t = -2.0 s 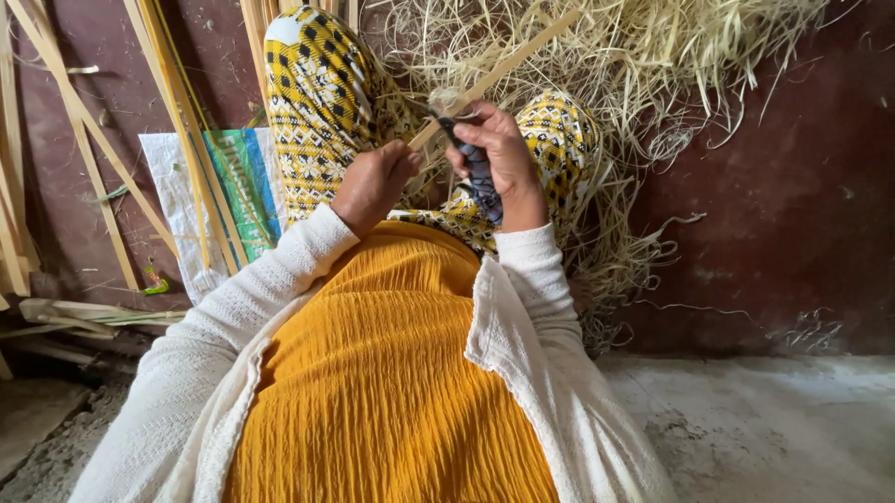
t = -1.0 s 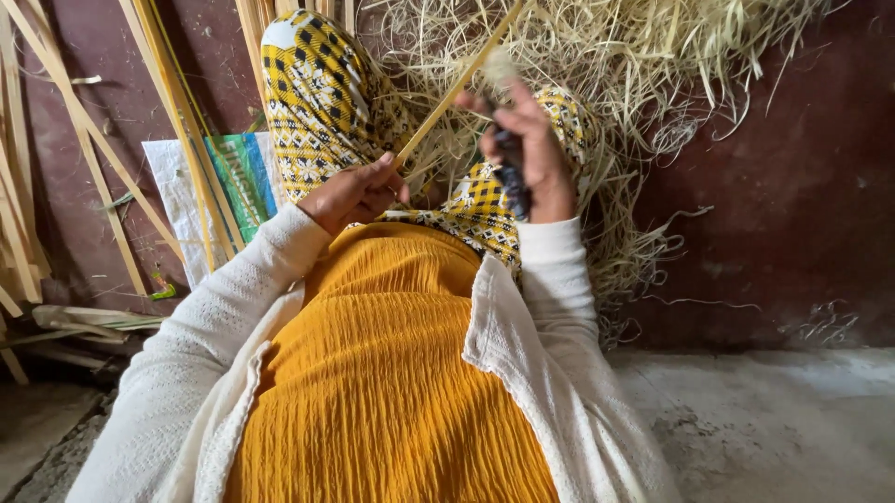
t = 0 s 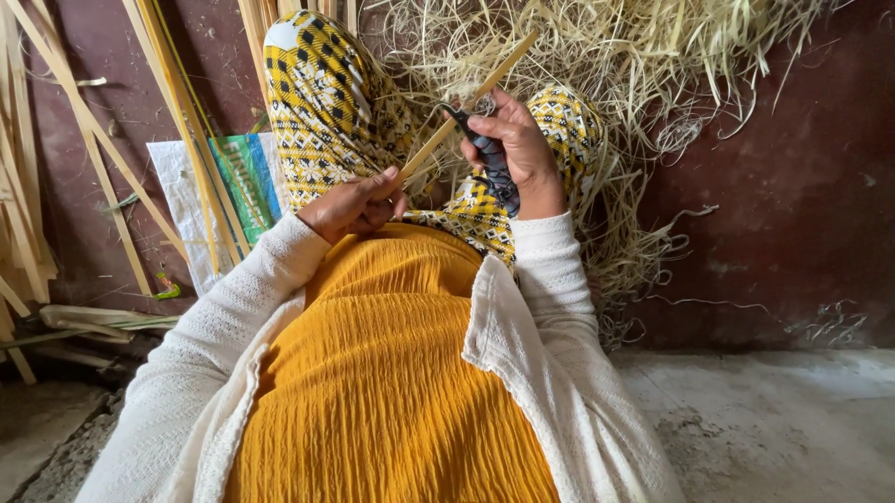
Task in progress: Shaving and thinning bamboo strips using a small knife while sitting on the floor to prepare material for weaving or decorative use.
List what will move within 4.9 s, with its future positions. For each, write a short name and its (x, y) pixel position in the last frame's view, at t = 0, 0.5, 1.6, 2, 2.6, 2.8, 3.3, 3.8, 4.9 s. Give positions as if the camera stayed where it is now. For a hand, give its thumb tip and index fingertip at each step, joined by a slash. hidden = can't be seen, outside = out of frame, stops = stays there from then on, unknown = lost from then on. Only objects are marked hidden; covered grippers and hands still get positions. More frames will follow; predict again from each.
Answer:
long thin bamboo strip: (434, 141) (426, 150) (161, 183) (409, 92) (432, 91) (428, 95) (435, 94) (440, 89) (409, 148)
small knife with dark wrapped handle: (489, 154) (505, 139) (509, 126) (472, 132) (453, 154) (446, 160) (453, 158) (456, 162) (579, 74)
left hand: (391, 169)/(400, 213) (381, 177)/(390, 221) (196, 19)/outside (401, 115)/(406, 63) (446, 132)/(457, 124) (440, 127)/(446, 135) (442, 129)/(432, 139) (446, 124)/(430, 143) (348, 197)/(345, 221)
right hand: (474, 126)/(473, 97) (492, 108)/(496, 86) (511, 82)/(503, 51) (461, 95)/(454, 53) (443, 110)/(426, 94) (433, 117)/(425, 95) (437, 117)/(460, 96) (441, 115)/(458, 102) (602, 16)/outside

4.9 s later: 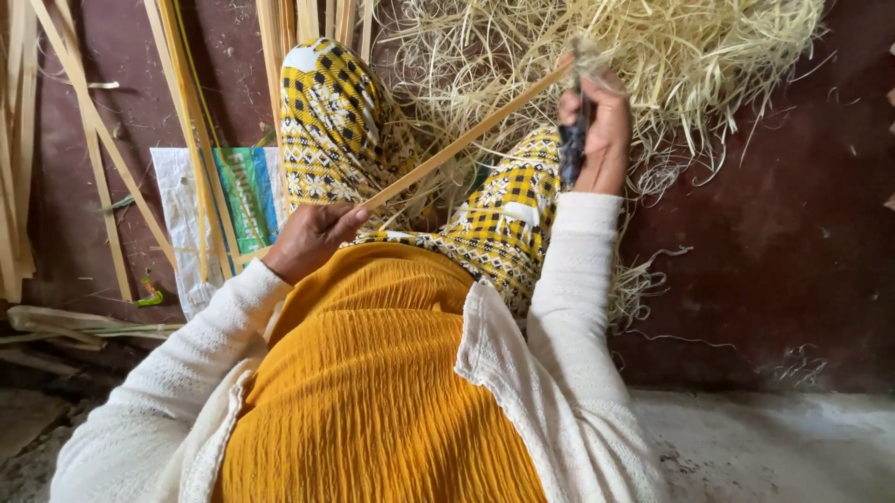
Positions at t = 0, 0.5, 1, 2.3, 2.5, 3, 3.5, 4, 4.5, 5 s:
long thin bamboo strip: (417, 173) (411, 116) (451, 118) (453, 129) (450, 142) (442, 132) (455, 126) (447, 144) (430, 171) (399, 162)
small knife with dark wrapped handle: (575, 120) (491, 167) (462, 184) (491, 166) (506, 158) (465, 181) (460, 185) (491, 163) (529, 148) (563, 140)
left hand: (356, 215)/(349, 237) (395, 149)/(407, 142) (454, 156)/(460, 141) (446, 156)/(426, 172) (432, 173)/(422, 192) (432, 165)/(423, 162) (440, 155)/(433, 169) (418, 174)/(419, 195) (388, 211)/(392, 221) (357, 206)/(366, 212)
right hand: (597, 72)/(604, 59) (484, 126)/(489, 79) (453, 143)/(456, 123) (490, 124)/(489, 122) (507, 115)/(505, 110) (456, 140)/(452, 130) (455, 150)/(454, 143) (488, 122)/(487, 116) (536, 107)/(534, 77) (586, 95)/(581, 76)

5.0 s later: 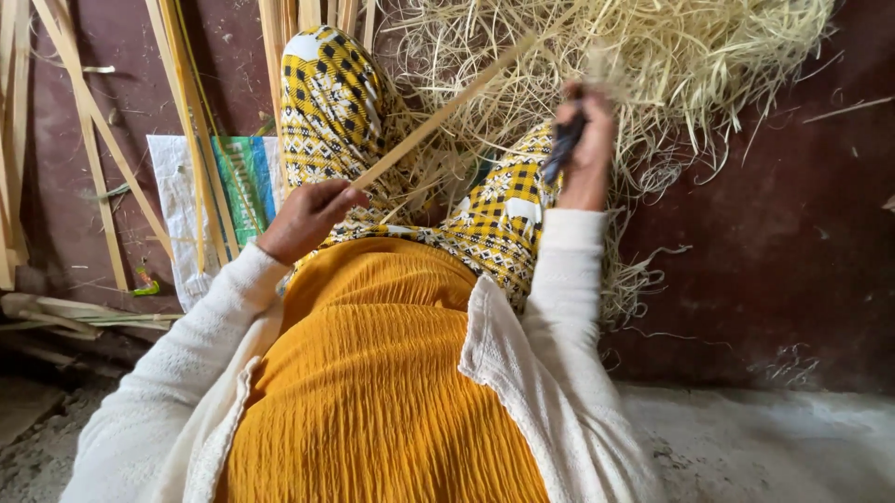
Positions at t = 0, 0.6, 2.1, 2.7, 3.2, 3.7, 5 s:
long thin bamboo strip: (400, 151) (435, 129) (442, 149) (411, 170) (393, 151) (440, 135) (436, 147)
small knife with dark wrapped handle: (568, 133) (464, 178) (493, 165) (537, 141) (552, 146) (452, 190) (484, 175)
left hand: (356, 195)/(366, 202) (430, 164)/(424, 164) (406, 176)/(395, 206) (365, 207)/(354, 230) (362, 190)/(371, 199) (415, 160)/(415, 166) (388, 191)/(395, 195)
right hand: (594, 87)/(589, 68) (460, 145)/(464, 115) (481, 134)/(481, 121) (535, 108)/(529, 84) (550, 108)/(547, 73) (436, 162)/(432, 145) (471, 146)/(469, 123)

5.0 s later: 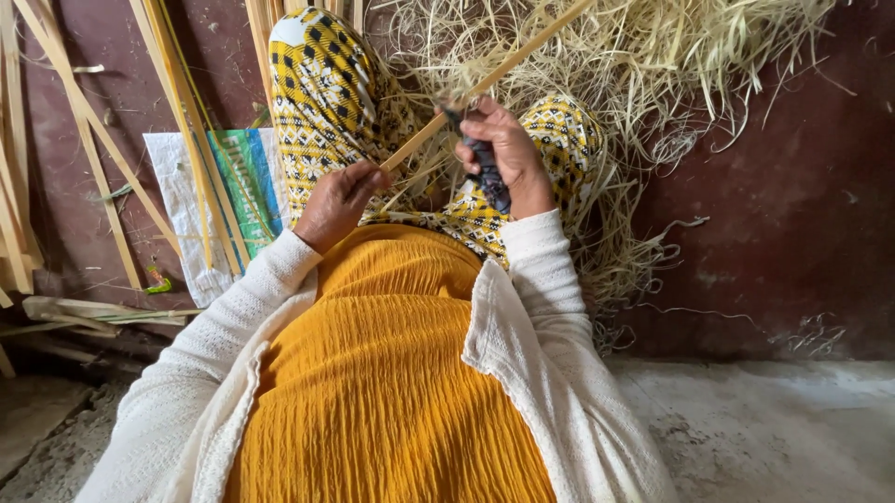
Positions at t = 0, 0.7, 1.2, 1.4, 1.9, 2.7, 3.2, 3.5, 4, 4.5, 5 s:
long thin bamboo strip: (429, 131) (413, 160) (384, 138) (411, 109) (441, 104) (441, 117) (440, 114) (445, 107) (434, 117) (436, 115) (442, 136)
small knife with dark wrapped handle: (481, 158) (530, 121) (594, 107) (542, 134) (471, 172) (461, 178) (457, 177) (450, 175) (458, 182) (456, 179) (498, 146)
left hand: (382, 181)/(390, 184) (363, 206)/(373, 213) (345, 193)/(349, 174) (373, 151)/(387, 144) (432, 146)/(444, 146) (441, 142)/(428, 159) (441, 133)/(422, 155) (437, 128)/(412, 158) (439, 137)/(421, 156) (436, 139)/(408, 168) (415, 175)/(406, 195)
right hand: (466, 128)/(463, 104) (523, 88)/(523, 75) (612, 57)/(608, 33) (539, 90)/(536, 59) (458, 137)/(459, 94) (447, 141)/(447, 107) (447, 135)/(445, 122) (447, 132)/(442, 120) (444, 139)/(442, 115) (446, 135)/(444, 123) (497, 107)/(501, 96)

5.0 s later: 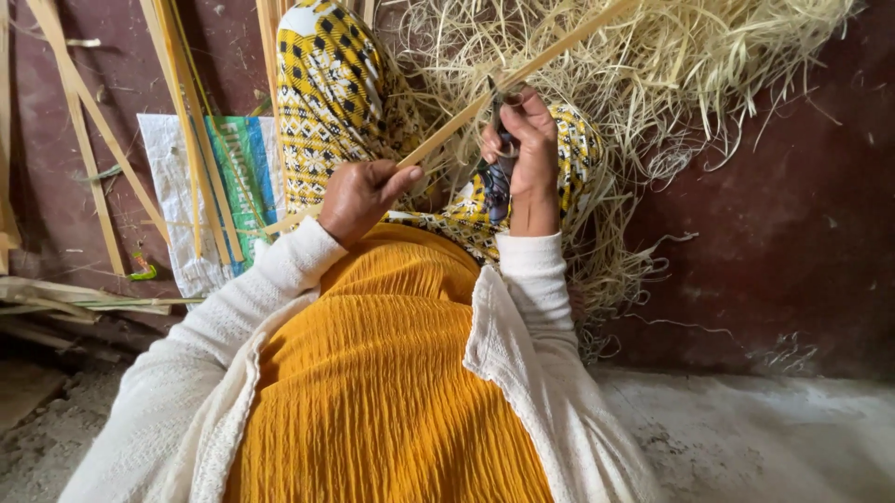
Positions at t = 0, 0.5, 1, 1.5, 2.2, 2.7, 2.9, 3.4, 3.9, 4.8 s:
long thin bamboo strip: (445, 133) (417, 154) (408, 108) (456, 116) (461, 117) (467, 113) (471, 124) (450, 133) (415, 149) (419, 99)
small knife with dark wrapped handle: (501, 147) (572, 115) (522, 155) (466, 179) (469, 179) (475, 174) (495, 167) (520, 153) (549, 132) (482, 155)
left hand: (416, 170)/(404, 190) (378, 195)/(355, 225) (397, 138)/(407, 142) (446, 146)/(436, 162) (449, 143)/(418, 164) (452, 141)/(419, 172) (445, 154)/(416, 180) (408, 177)/(392, 191) (367, 185)/(343, 213) (403, 116)/(417, 122)
right hand: (503, 107)/(508, 97) (595, 57)/(596, 33) (516, 105)/(521, 46) (451, 145)/(452, 99) (455, 142)/(452, 124) (463, 133)/(462, 120) (487, 128)/(487, 113) (514, 114)/(515, 94) (547, 90)/(547, 75) (471, 116)/(470, 61)

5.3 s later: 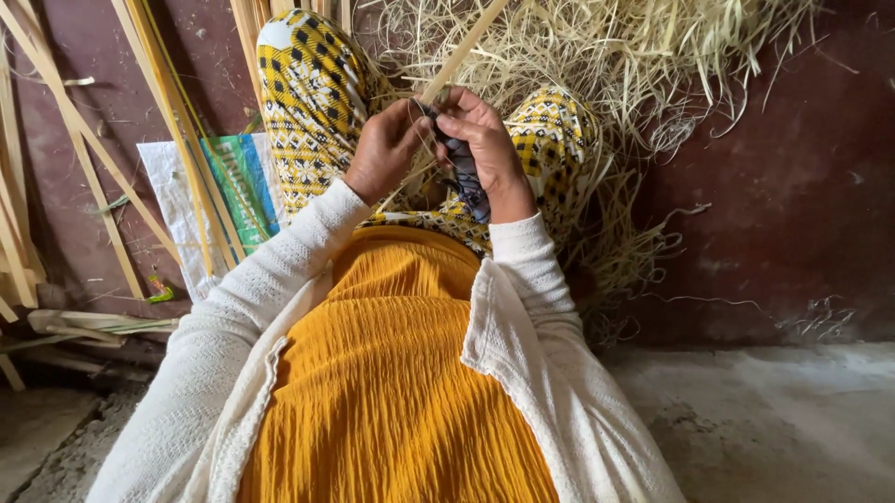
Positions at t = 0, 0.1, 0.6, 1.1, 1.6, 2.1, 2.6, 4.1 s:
long thin bamboo strip: (429, 95) (430, 95) (438, 105) (429, 122) (405, 130) (428, 102) (418, 121) (376, 138)
small knife with dark wrapped handle: (460, 158) (461, 158) (487, 134) (507, 120) (523, 93) (452, 161) (479, 135) (574, 112)
left hand: (429, 126)/(435, 119) (429, 126)/(431, 124) (430, 132)/(432, 143) (411, 147)/(419, 160) (385, 160)/(394, 169) (407, 133)/(415, 139) (404, 152)/(409, 161) (352, 172)/(370, 175)
right hand: (440, 121)/(435, 98) (442, 120)/(435, 99) (474, 95)/(473, 86) (503, 70)/(505, 66) (521, 48)/(520, 30) (425, 116)/(423, 104) (460, 90)/(453, 75) (581, 52)/(583, 23)

